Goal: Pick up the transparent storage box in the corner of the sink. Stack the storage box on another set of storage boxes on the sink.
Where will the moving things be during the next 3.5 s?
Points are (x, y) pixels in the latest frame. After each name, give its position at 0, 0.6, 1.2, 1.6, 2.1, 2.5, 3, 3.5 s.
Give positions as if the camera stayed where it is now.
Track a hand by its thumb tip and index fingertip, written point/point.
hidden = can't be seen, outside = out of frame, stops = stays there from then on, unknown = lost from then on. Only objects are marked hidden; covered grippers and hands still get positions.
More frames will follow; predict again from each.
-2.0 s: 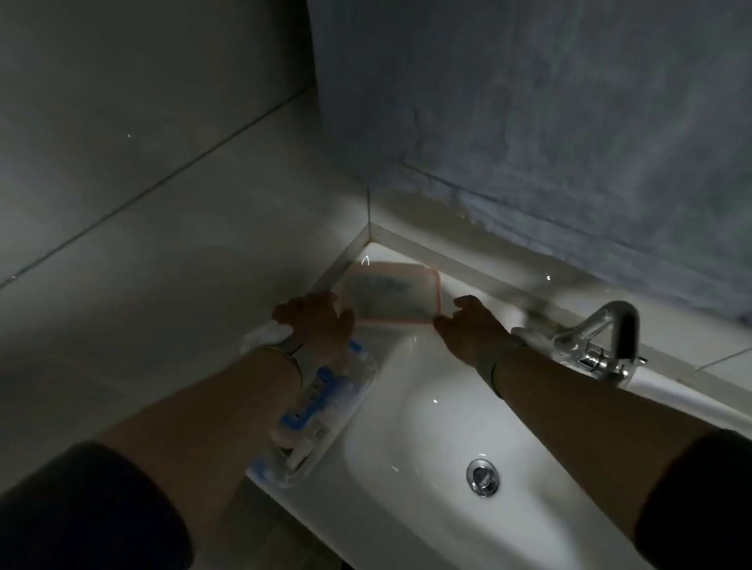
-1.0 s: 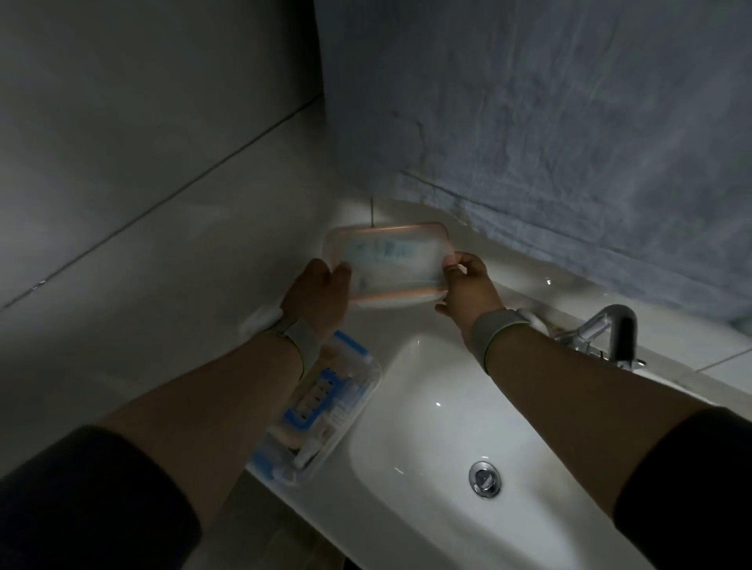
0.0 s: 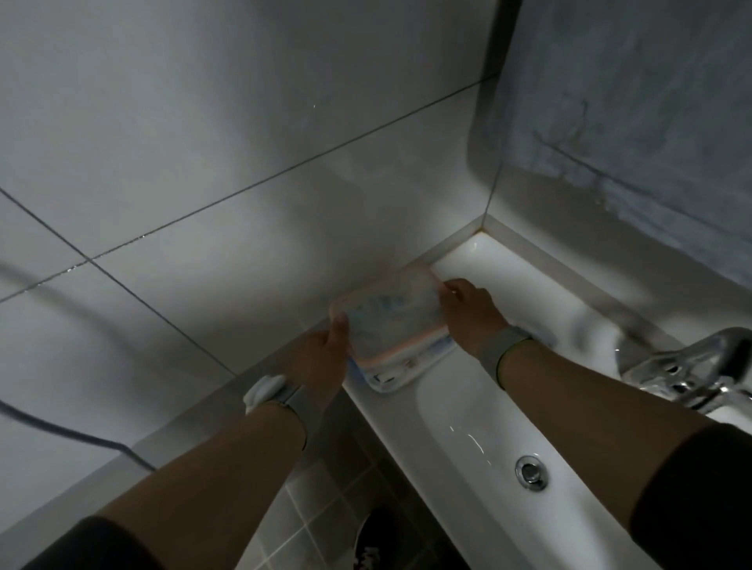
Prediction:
clear box with orange-rimmed lid: (391, 315) (401, 315) (447, 335) (579, 429) outside outside outside outside
small clear box with blue latches: (399, 367) (411, 364) (444, 389) (533, 477) outside outside outside outside
left hand: (342, 305)/(348, 358) (343, 319)/(364, 335) (383, 309)/(405, 334) (496, 354)/(518, 389) outside outside outside outside
right hand: (444, 288)/(438, 291) (451, 286)/(448, 309) (518, 331)/(502, 352) (699, 477)/(654, 492) outside unknown

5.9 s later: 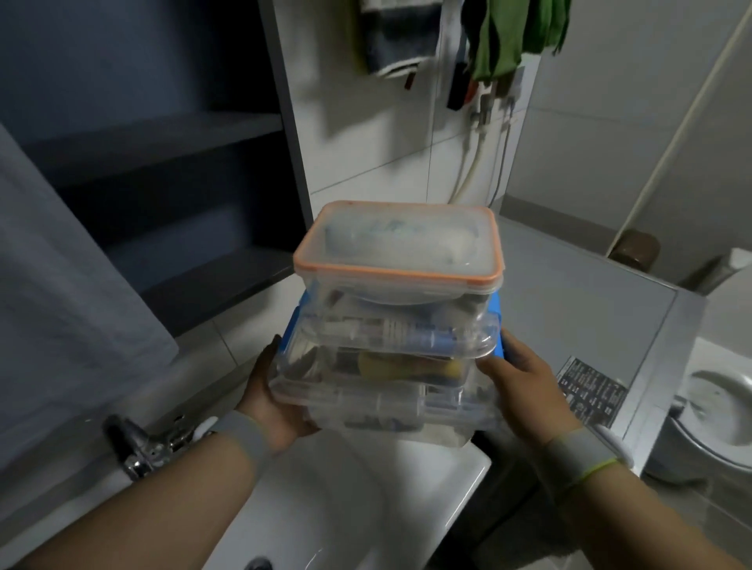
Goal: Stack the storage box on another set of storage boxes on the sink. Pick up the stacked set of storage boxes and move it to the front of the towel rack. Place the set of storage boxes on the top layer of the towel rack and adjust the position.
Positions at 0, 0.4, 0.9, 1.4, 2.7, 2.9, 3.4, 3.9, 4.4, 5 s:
clear box with orange-rimmed lid: (402, 249) (470, 151) outside outside outside outside outside outside outside outside
small clear box with blue latches: (397, 341) (460, 267) (532, 140) (594, 15) outside outside outside outside outside outside
large clear box with blue latches: (388, 400) (454, 345) (519, 246) (554, 159) outside outside outside outside outside outside
left hand: (283, 343)/(310, 350) (342, 273)/(378, 308) (403, 149)/(445, 217) outside/(521, 120) outside outside outside outside outside outside
right hand: (475, 364)/(463, 332) (567, 273)/(548, 241) outside/(625, 98) outside/(649, 31) outside outside outside outside outside outside

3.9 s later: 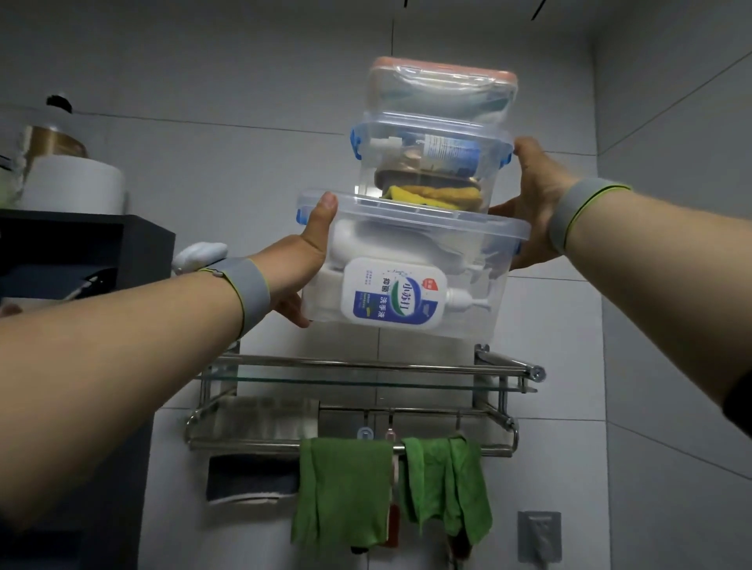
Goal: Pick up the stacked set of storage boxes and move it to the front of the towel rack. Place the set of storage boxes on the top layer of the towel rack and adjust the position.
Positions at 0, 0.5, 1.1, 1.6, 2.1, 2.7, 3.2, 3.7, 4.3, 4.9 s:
clear box with orange-rimmed lid: (442, 93) (438, 170) (438, 204) (438, 205) (433, 203) (319, 166) (274, 239) (286, 271) (277, 266) (285, 284)
small clear box with blue latches: (430, 165) (433, 221) (437, 252) (436, 255) (434, 253) (314, 227) (275, 298) (289, 326) (284, 323) (286, 335)
large clear box with blue latches: (408, 268) (419, 303) (432, 328) (429, 337) stops
left hand: (330, 193)/(343, 262) (359, 248)/(364, 296) (376, 283)/(381, 333) (363, 217)/(344, 237) (394, 209)/(383, 230) (268, 176)/(269, 195) (219, 250)/(227, 262) (240, 286)/(249, 298) (236, 294)/(252, 310) (242, 298)/(234, 301)
right hand: (499, 139)/(478, 216) (484, 203)/(472, 257) (483, 241)/(477, 287) (501, 214)/(490, 254) (476, 204)/(461, 247) (355, 182)/(342, 221) (282, 255)/(306, 274) (285, 305)/(315, 315) (273, 306)/(312, 310) (297, 328)/(327, 319)

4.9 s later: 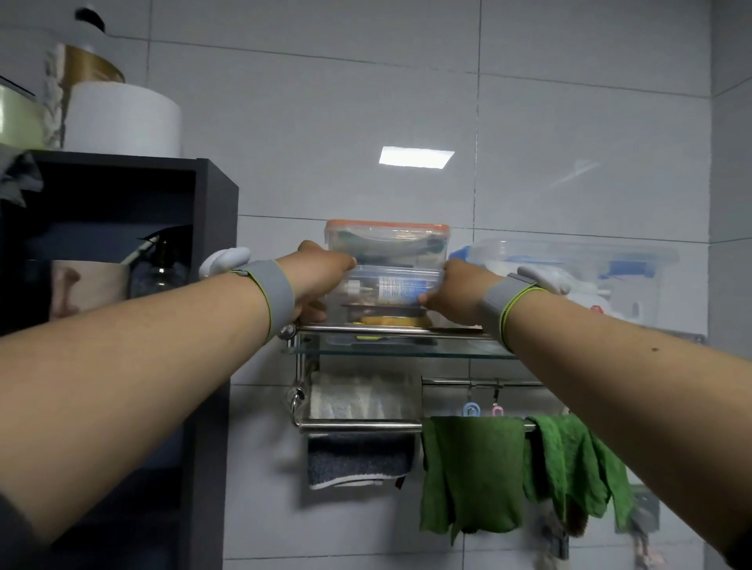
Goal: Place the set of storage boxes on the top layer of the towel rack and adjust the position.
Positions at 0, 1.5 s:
left hand: (351, 258)/(329, 263) (335, 247)/(319, 219)
right hand: (415, 293)/(438, 283) (419, 254)/(438, 215)

